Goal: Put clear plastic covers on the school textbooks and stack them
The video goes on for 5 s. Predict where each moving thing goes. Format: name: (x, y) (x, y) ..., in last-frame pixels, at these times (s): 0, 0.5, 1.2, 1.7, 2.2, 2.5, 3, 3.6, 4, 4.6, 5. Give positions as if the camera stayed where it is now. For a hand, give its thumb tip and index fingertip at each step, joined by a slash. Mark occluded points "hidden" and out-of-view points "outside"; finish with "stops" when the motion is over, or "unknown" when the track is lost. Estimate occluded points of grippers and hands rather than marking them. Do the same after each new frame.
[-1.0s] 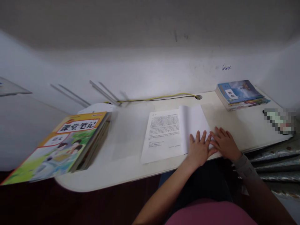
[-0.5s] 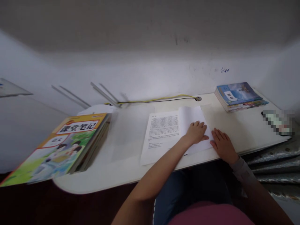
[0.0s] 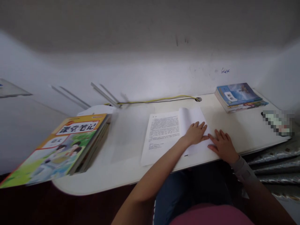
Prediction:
left hand: (209, 137)/(206, 125) (206, 127)/(201, 115) (207, 121)/(202, 110) (161, 141)/(152, 132) (153, 145)/(147, 136) stops
right hand: (210, 145)/(209, 135) (210, 144)/(208, 134) (209, 145)/(207, 135) (207, 143)/(205, 135) (198, 144)/(197, 134) (200, 144)/(200, 134) (190, 148)/(194, 131) (190, 149)/(192, 133) (191, 150)/(191, 135) (193, 151)/(193, 134) (192, 150)/(194, 133)

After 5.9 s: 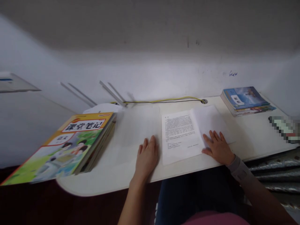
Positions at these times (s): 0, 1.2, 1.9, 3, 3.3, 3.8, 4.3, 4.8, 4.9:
green biology textbook with monkeys: (196, 133) (195, 133) (216, 119) (213, 131) (212, 131) (209, 130) (209, 130) (206, 130) (206, 130)
clear plastic book cover: (193, 134) (194, 135) (198, 118) (190, 135) (191, 135) (187, 135) (187, 135) (184, 135) (183, 135)
left hand: (156, 146)/(153, 138) (156, 145)/(155, 137) (182, 116)/(178, 113) (205, 155)/(197, 141) (205, 155)/(197, 141) (199, 143)/(202, 146) (196, 150)/(193, 142) (176, 147)/(170, 137) (175, 147)/(169, 138)
right hand: (203, 151)/(204, 135) (197, 153)/(198, 139) (238, 110)/(218, 111) (232, 135)/(230, 132) (230, 137)/(227, 131) (207, 147)/(201, 137) (197, 143)/(192, 133) (191, 150)/(186, 142) (190, 150)/(185, 143)

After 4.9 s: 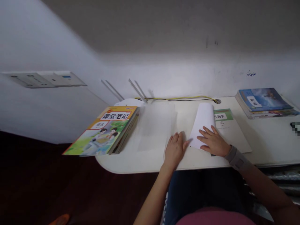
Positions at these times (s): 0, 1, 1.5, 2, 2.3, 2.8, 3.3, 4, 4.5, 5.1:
green biology textbook with monkeys: (218, 129) (215, 131) (213, 131) (213, 133) stops
clear plastic book cover: (197, 131) (193, 133) (191, 133) (190, 135) (189, 134) (189, 134) (189, 135) (187, 135) (185, 134) (184, 134)
left hand: (188, 142)/(182, 133) (189, 145)/(184, 132) (182, 149)/(184, 138) (189, 151)/(188, 144) (189, 151)/(187, 142) (190, 151)/(187, 138) (190, 150)/(188, 138) (189, 151)/(190, 145) stops
right hand: (201, 147)/(197, 139) (194, 156)/(191, 146) (194, 152)/(190, 149) (194, 125)/(191, 118) (193, 116)/(195, 108) (193, 118)/(195, 114) (195, 117)/(194, 114) (194, 121)/(190, 121) (197, 120)/(188, 120) (192, 118)/(185, 115)

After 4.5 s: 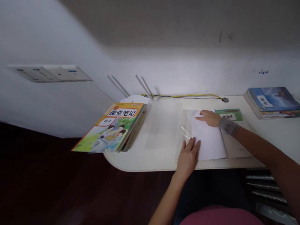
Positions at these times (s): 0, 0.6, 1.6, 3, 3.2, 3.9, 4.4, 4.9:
clear plastic book cover: (196, 133) (195, 133) (200, 132) (204, 135) (204, 135) (207, 140) (220, 130) (221, 130)
left hand: (196, 150)/(199, 142) (196, 151)/(200, 144) (212, 145)/(207, 135) (206, 149)/(203, 142) (196, 147)/(196, 138) (197, 153)/(188, 128) (200, 117)/(190, 107) (200, 117)/(201, 125)
right hand: (205, 119)/(195, 118) (199, 116)/(192, 113) (215, 141)/(215, 126) (211, 148)/(211, 132) (211, 147)/(210, 132) (222, 154)/(215, 141) (243, 140)/(238, 141) (245, 130)/(239, 130)

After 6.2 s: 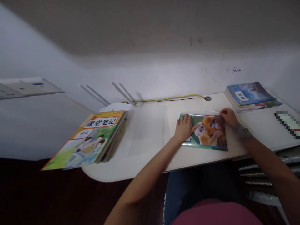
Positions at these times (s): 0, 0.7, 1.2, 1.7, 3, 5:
left hand: (196, 125)/(190, 116) (200, 119)/(195, 112) (187, 117)/(184, 112) (180, 119)/(178, 116) (179, 111)/(176, 116) (178, 129)/(177, 133)
right hand: (220, 113)/(220, 113) (208, 111)/(206, 106) (204, 119)/(205, 112) (208, 119)/(208, 112) (213, 107)/(215, 110) (212, 120)/(211, 112)

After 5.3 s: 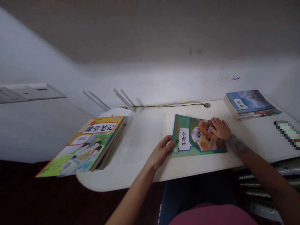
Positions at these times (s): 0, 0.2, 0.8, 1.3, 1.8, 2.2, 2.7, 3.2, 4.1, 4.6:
green biology textbook with monkeys: (198, 136) (198, 137) (237, 102) (247, 99) (248, 100) stops
clear plastic book cover: (198, 136) (198, 137) (237, 102) (247, 99) (248, 100) stops
clear plastic book cover: hidden hidden hidden hidden hidden (148, 134) (144, 131) (162, 130) (196, 144) (194, 139)
left hand: (176, 141)/(177, 137) (176, 140)/(177, 136) (217, 112)/(216, 105) (238, 104)/(234, 98) unknown
right hand: (211, 127)/(211, 119) (211, 128)/(211, 120) (213, 125)/(211, 123) (213, 124)/(210, 118) (213, 124)/(212, 122) (214, 124)/(212, 121) (215, 125)/(212, 122) (191, 147)/(193, 130) (221, 155)/(216, 146) (212, 149)/(208, 139)

